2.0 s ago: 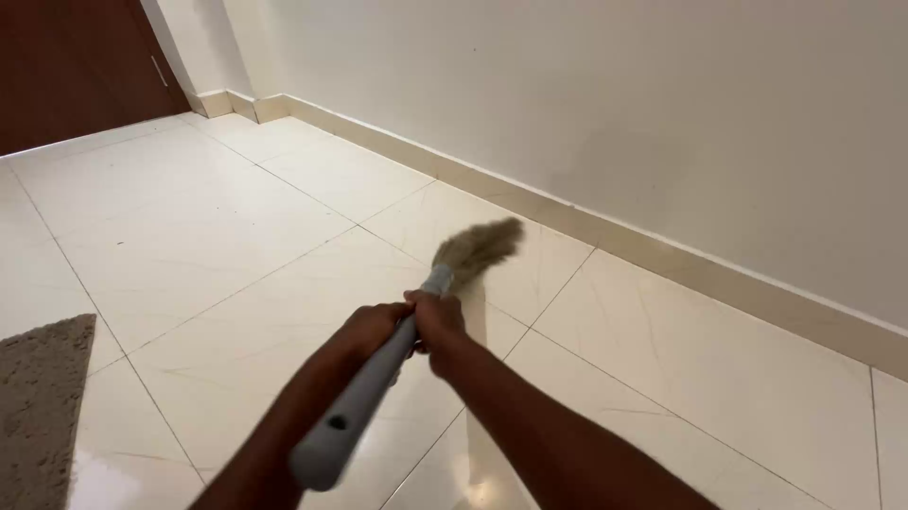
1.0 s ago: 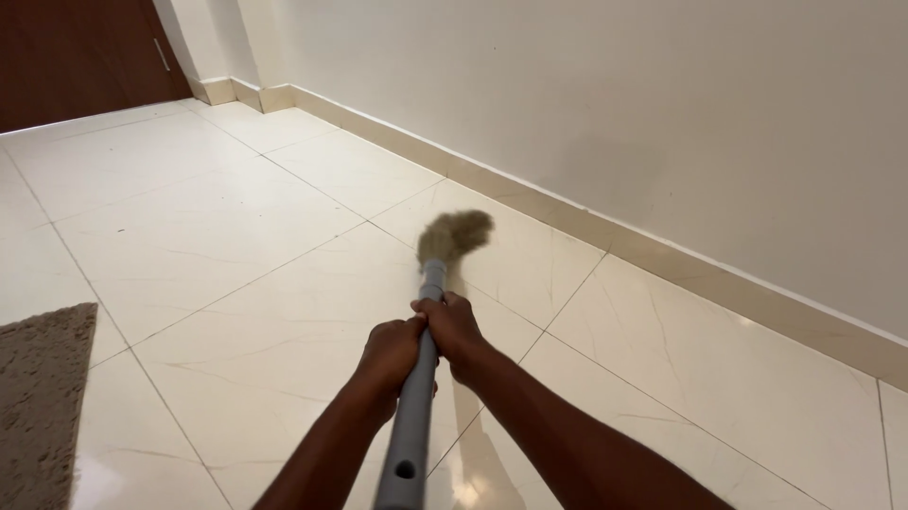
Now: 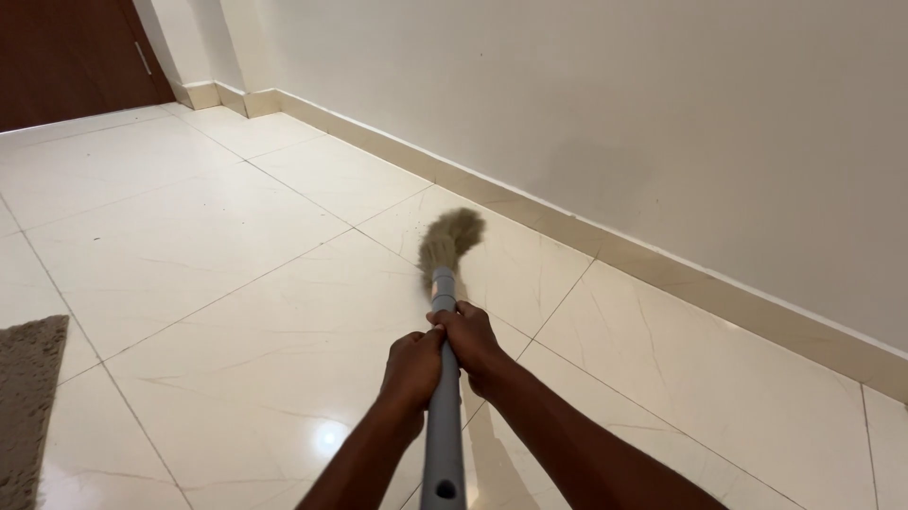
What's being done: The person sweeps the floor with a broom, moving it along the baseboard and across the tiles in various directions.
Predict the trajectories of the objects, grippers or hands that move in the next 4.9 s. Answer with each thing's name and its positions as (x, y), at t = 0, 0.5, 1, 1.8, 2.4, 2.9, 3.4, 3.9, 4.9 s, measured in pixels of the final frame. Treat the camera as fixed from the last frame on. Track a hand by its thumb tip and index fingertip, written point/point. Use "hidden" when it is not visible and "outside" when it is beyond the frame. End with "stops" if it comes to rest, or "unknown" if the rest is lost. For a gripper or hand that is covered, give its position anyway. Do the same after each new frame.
grass broom with gray handle: (443, 295) (474, 291) (457, 288) (471, 296) (452, 289) (412, 294) (409, 259) (415, 305) (415, 304)
left hand: (437, 328)/(450, 357) (436, 334)/(448, 361) (445, 324)/(457, 351) (440, 322)/(452, 350) (422, 333)/(427, 357) (386, 341)/(394, 368) (370, 315)/(387, 339) (366, 323)/(378, 358) (366, 322)/(378, 349)
right hand: (432, 316)/(434, 320) (444, 319)/(454, 319) (445, 311)/(444, 314) (443, 311)/(450, 317) (427, 315)/(436, 311) (387, 324)/(389, 328) (377, 293)/(386, 292) (382, 314)/(391, 324) (383, 305)/(397, 323)

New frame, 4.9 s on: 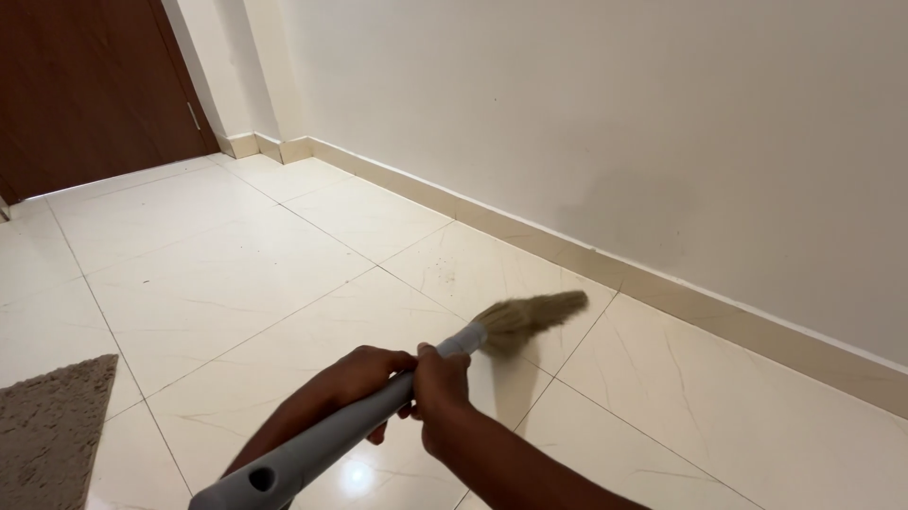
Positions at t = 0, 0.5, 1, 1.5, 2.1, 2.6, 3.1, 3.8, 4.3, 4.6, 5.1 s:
grass broom with gray handle: (454, 346) (444, 327) (470, 335) (427, 343) (424, 325) (407, 359) (429, 326) (458, 346) (415, 325) (406, 350) (413, 327)
left hand: (408, 364)/(419, 390) (428, 370)/(436, 392) (430, 364)/(441, 398) (427, 379)/(429, 404) (418, 357)/(450, 375) (411, 361)/(439, 388) (440, 336)/(458, 369) (470, 348)/(483, 376) (436, 329)/(439, 355) (428, 348)/(431, 375) (434, 342)/(433, 361)
right hand: (423, 347)/(437, 363) (430, 354)/(429, 357) (439, 351)/(446, 358) (421, 367)/(423, 374) (442, 368)/(437, 336) (437, 379)/(438, 397) (455, 369)/(452, 387) (476, 377)/(479, 383) (449, 369)/(438, 374) (434, 392)/(434, 397) (418, 395)/(418, 399)

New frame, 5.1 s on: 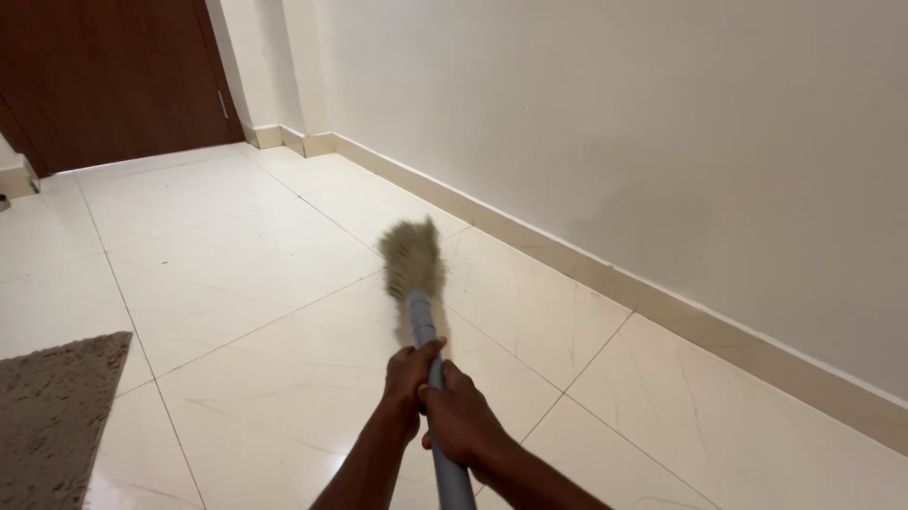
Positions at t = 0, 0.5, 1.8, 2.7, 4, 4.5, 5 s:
grass broom with gray handle: (423, 322) (379, 350) (380, 335) (382, 336) (386, 327) (361, 354) (387, 332)
left hand: (441, 339)/(438, 358) (411, 351)/(403, 375) (395, 336)/(397, 360) (387, 336)/(392, 357) (390, 335)/(396, 360) (372, 356)/(374, 377) (387, 347)/(393, 369)
right hand: (424, 388)/(423, 392) (415, 391)/(412, 396) (389, 368)/(391, 384) (387, 368)/(385, 378) (383, 377)/(382, 384) (375, 392)/(371, 402) (378, 393)/(386, 388)

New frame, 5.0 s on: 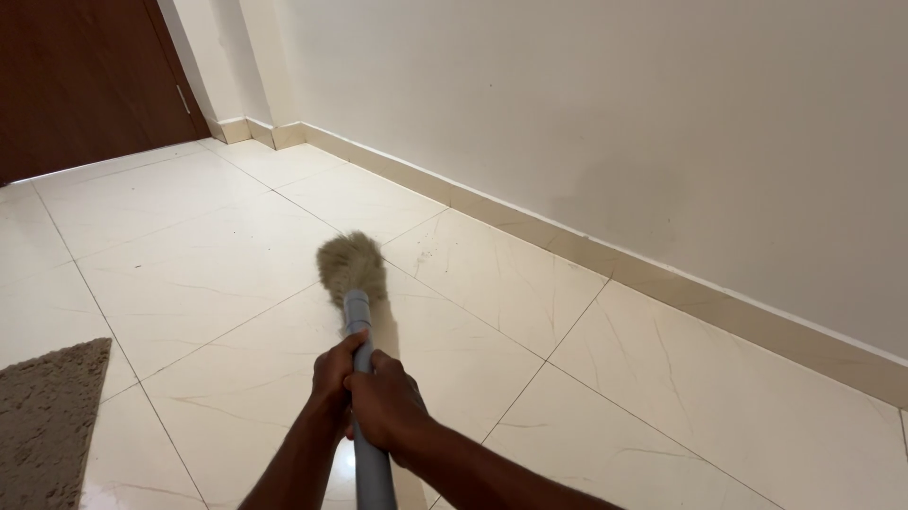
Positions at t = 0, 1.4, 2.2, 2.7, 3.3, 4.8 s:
grass broom with gray handle: (357, 316) (349, 303) (356, 325) (316, 323) (362, 317) (323, 306)
left hand: (361, 331)/(370, 354) (350, 311)/(360, 335) (365, 331)/(373, 354) (337, 327)/(337, 349) (379, 327)/(384, 349) (353, 310)/(346, 331)
right hand: (349, 380)/(360, 375) (349, 364)/(354, 360) (360, 371)/(359, 377) (354, 366)/(347, 362) (380, 365)/(376, 366) (373, 349)/(368, 338)

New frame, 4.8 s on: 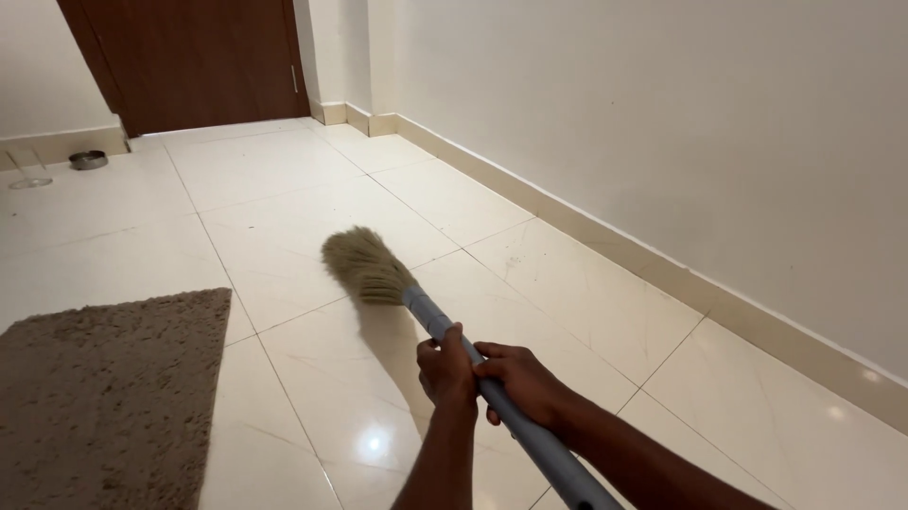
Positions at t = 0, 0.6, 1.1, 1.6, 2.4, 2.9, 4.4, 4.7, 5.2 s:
grass broom with gray handle: (431, 317) (404, 340) (423, 327) (398, 345) (384, 356) (428, 337) (427, 348) (447, 343) (429, 331)
left hand: (457, 326)/(442, 343) (429, 345)/(409, 365) (449, 335)/(442, 356) (425, 348)/(404, 373) (411, 359)/(395, 384) (448, 346)/(446, 370) (449, 351)/(435, 373) (457, 355)/(455, 379) (450, 345)/(439, 361)
right hand: (481, 368)/(468, 355) (460, 363)/(449, 380) (479, 367)/(464, 358) (463, 373)/(445, 372) (451, 382)/(431, 382) (465, 382)/(448, 383) (475, 385)/(463, 378) (467, 397)/(458, 393) (468, 384)/(457, 375)

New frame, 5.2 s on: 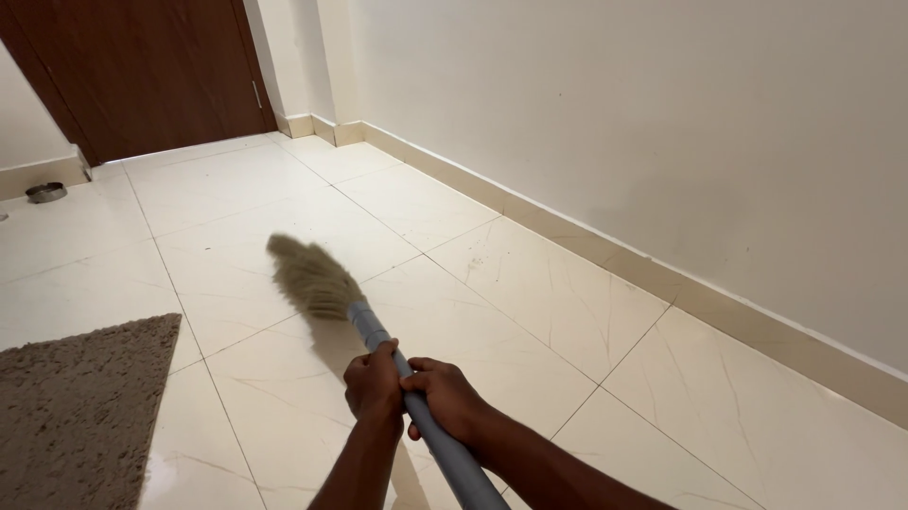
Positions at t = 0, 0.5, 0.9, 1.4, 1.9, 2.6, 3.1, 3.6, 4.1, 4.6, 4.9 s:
grass broom with gray handle: (372, 330) (380, 344) (387, 327) (327, 359) (384, 340) (460, 323) (469, 355) (513, 325) (493, 345) (515, 322) (514, 339)
left hand: (394, 342)/(387, 359) (395, 357)/(390, 378) (399, 345)/(399, 366) (354, 360)/(344, 384) (398, 352)/(389, 373) (449, 346)/(447, 354) (431, 361)/(440, 382) (489, 377)/(499, 394) (436, 377)/(430, 415) (500, 375)/(489, 396) (453, 360)/(442, 398)
right hand: (408, 379)/(403, 371) (404, 392)/(395, 394) (399, 389)/(388, 388) (378, 387)/(374, 386) (391, 387)/(383, 398) (447, 320)/(437, 352) (450, 343)/(446, 369) (511, 310)/(511, 337) (457, 342)/(460, 360) (487, 327)/(501, 337) (475, 333)/(483, 347)

